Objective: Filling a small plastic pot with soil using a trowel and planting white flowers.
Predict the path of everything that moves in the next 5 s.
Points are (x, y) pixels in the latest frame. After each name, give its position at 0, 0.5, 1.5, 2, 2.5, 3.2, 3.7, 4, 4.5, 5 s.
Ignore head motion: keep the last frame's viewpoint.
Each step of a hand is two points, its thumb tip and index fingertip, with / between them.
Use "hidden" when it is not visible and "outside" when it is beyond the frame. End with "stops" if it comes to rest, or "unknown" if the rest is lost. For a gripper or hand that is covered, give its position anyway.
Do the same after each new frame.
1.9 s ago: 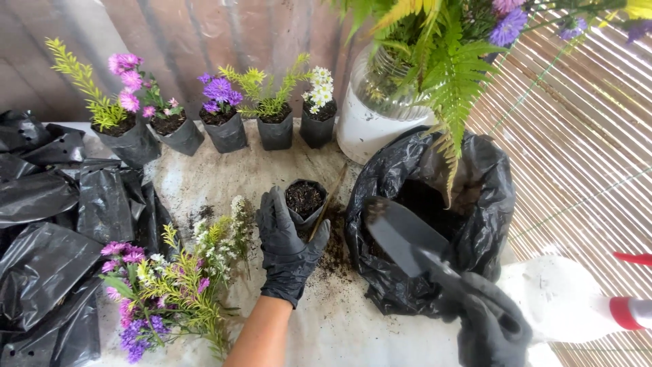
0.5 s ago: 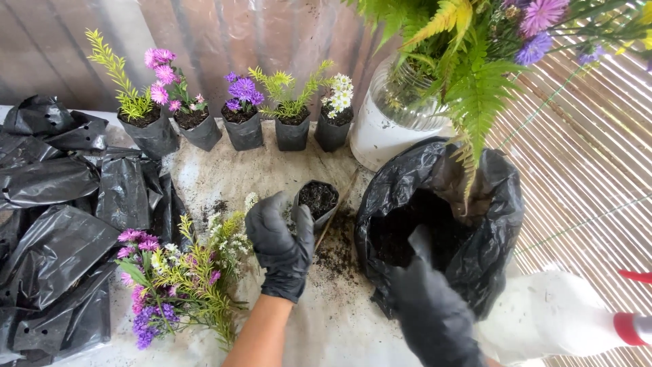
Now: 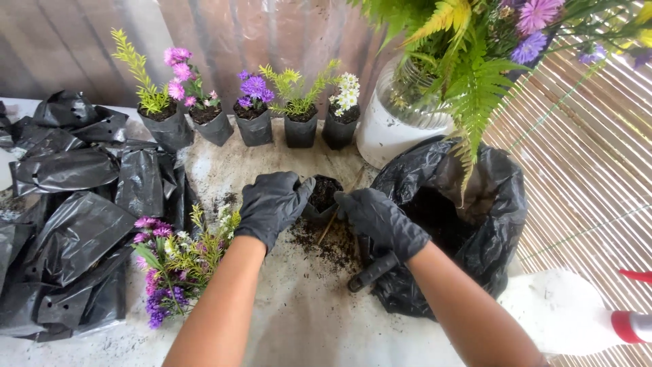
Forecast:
black garden trowel: (392, 261) (392, 261) (392, 261) (392, 261) (392, 261) (392, 261) (392, 261) (392, 261) (471, 271) (449, 288)
left hand: (314, 184)/(300, 193) (306, 181)/(300, 189) (319, 175)/(310, 169) (322, 187)/(303, 195) (307, 189)/(290, 201) (313, 182)/(298, 192) (312, 176)/(295, 183) (298, 179)/(288, 190) (313, 227)/(293, 197) (319, 229)/(298, 198)
right hand: (343, 203)/(345, 214) (340, 188)/(342, 182) (332, 183)/(342, 182) (335, 191)/(341, 192) (331, 180)/(343, 186) (332, 184)/(341, 188) (332, 180)/(340, 185) (366, 242)/(373, 237) (472, 296)/(480, 274) (459, 322)/(463, 304)

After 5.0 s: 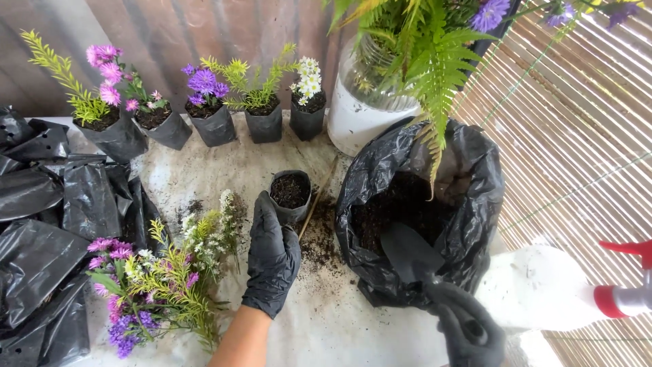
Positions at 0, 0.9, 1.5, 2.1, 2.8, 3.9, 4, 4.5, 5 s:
black garden trowel: (427, 273) (418, 249) (346, 209) (451, 249) (420, 254) (354, 226) (351, 219) (357, 203) (356, 199)
right hand: (437, 308)/(440, 288) (448, 295)/(445, 275) (384, 213)/(366, 208) (471, 272)/(476, 256) (434, 281)/(437, 264) (394, 242)/(382, 220) (392, 230)/(376, 211) (407, 198)/(382, 195) (399, 200)/(380, 194)

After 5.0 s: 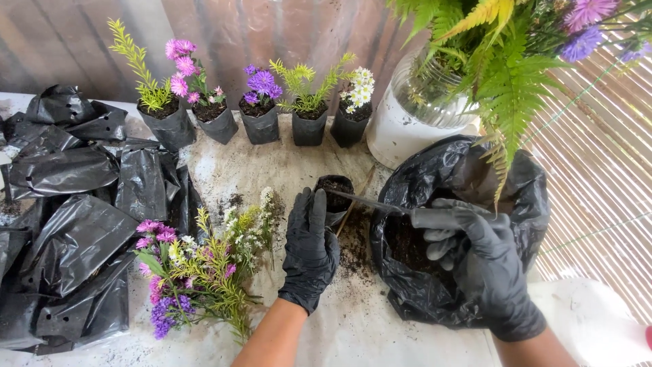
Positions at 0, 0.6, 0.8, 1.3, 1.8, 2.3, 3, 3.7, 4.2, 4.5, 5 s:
black garden trowel: (405, 212) (482, 302) (470, 295) (455, 289) (457, 276) (421, 248) (449, 239) (460, 265) (472, 271) (464, 264) (395, 230)
left hand: (326, 230)/(320, 195) (362, 227)/(349, 185) (359, 227)/(349, 192) (338, 223)/(312, 189) (336, 224)/(314, 191) (328, 230)/(314, 194) (354, 227)/(341, 187) (344, 223)/(324, 188) (342, 221)/(321, 188) (338, 218)/(318, 187) (335, 216)/(317, 183)
right hand: (456, 218)/(434, 210) (496, 335)/(499, 313) (487, 327)/(489, 307) (472, 315)/(474, 301) (480, 313)/(473, 307) (451, 287)/(445, 263) (459, 291)/(472, 272) (465, 293)/(470, 275) (502, 315)/(504, 298) (500, 303)/(499, 290) (416, 260)/(414, 240)

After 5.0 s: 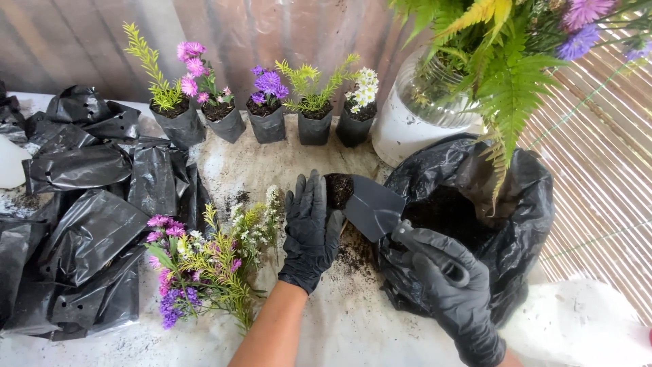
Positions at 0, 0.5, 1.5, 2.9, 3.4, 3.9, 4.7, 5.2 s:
black garden trowel: (395, 226) (397, 225) (464, 273) (440, 256) stops
thin wooden stick: (364, 204) (364, 204) (364, 204) (364, 204) (364, 220) (374, 176) (351, 172) (337, 162)
left hand: (337, 213)/(319, 180) (343, 213)/(329, 179) (349, 220)/(342, 183) (355, 214)/(305, 160) (350, 216)/(307, 169) (354, 210)/(311, 168) (350, 205)/(315, 169) (349, 204)/(316, 169)
right hand: (415, 256)/(413, 236) (411, 257)/(412, 236) (467, 313)/(481, 307) (385, 272)/(381, 259) (350, 257)/(344, 245) (392, 170)/(430, 134) (364, 164)/(375, 132) (349, 151)/(350, 122)

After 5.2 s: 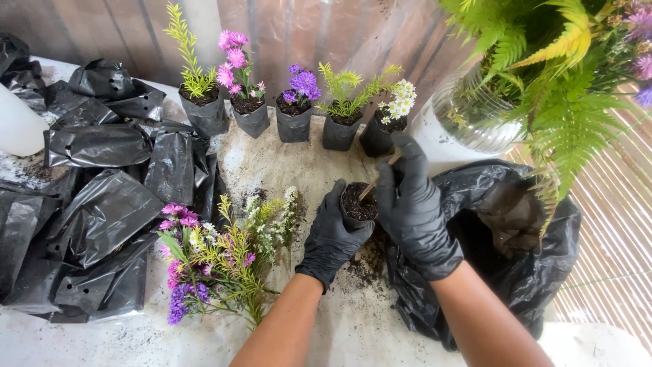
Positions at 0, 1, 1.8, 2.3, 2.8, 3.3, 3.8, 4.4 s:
thin wooden stick: (378, 176) (372, 179) (434, 252) (382, 268) (375, 304) stops
sprig of white flowers: (262, 220) (262, 220) (262, 220) (233, 209) (299, 230) (337, 249) (358, 260) (388, 261)
left hand: (371, 217)/(341, 177) (370, 216)/(340, 179) (252, 247)/(257, 239) (232, 234)/(230, 217) (303, 259)/(303, 238) (333, 269)/(335, 249) (346, 291)/(346, 259) (360, 292)/(359, 278)
right hand: (390, 166)/(397, 137) (377, 173)/(384, 142) (428, 321)/(423, 318) (384, 337)/(389, 318) (357, 284)/(347, 275) (350, 274)/(345, 284) (361, 285)/(369, 265) (404, 262)/(412, 256)

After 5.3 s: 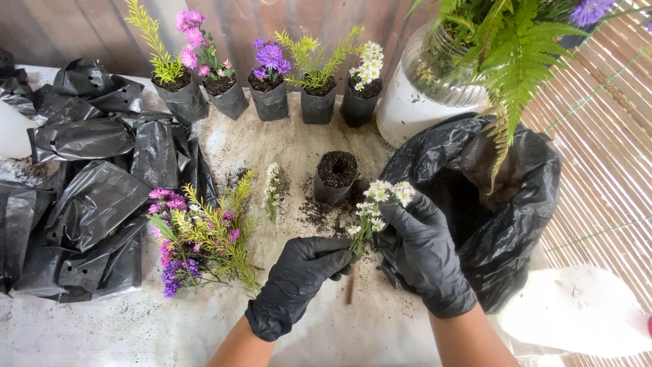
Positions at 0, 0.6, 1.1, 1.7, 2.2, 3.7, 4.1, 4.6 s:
sprig of white flowers: (377, 211) (379, 215) (382, 216) (367, 139) (354, 145) (353, 157) stops
left hand: (349, 254)/(353, 242) (352, 251)/(354, 238) (353, 254)/(356, 238) (319, 180)/(310, 154) (323, 177)/(315, 151) (323, 174)/(323, 159) (327, 170)/(324, 156) (338, 167)/(323, 151)
right hand: (387, 210)/(404, 202) (381, 244)/(392, 228) (375, 242)/(387, 226) (362, 150)/(371, 161) (358, 154)/(363, 165) (360, 177)/(370, 166) (353, 175)/(362, 173) (359, 168)/(368, 168)

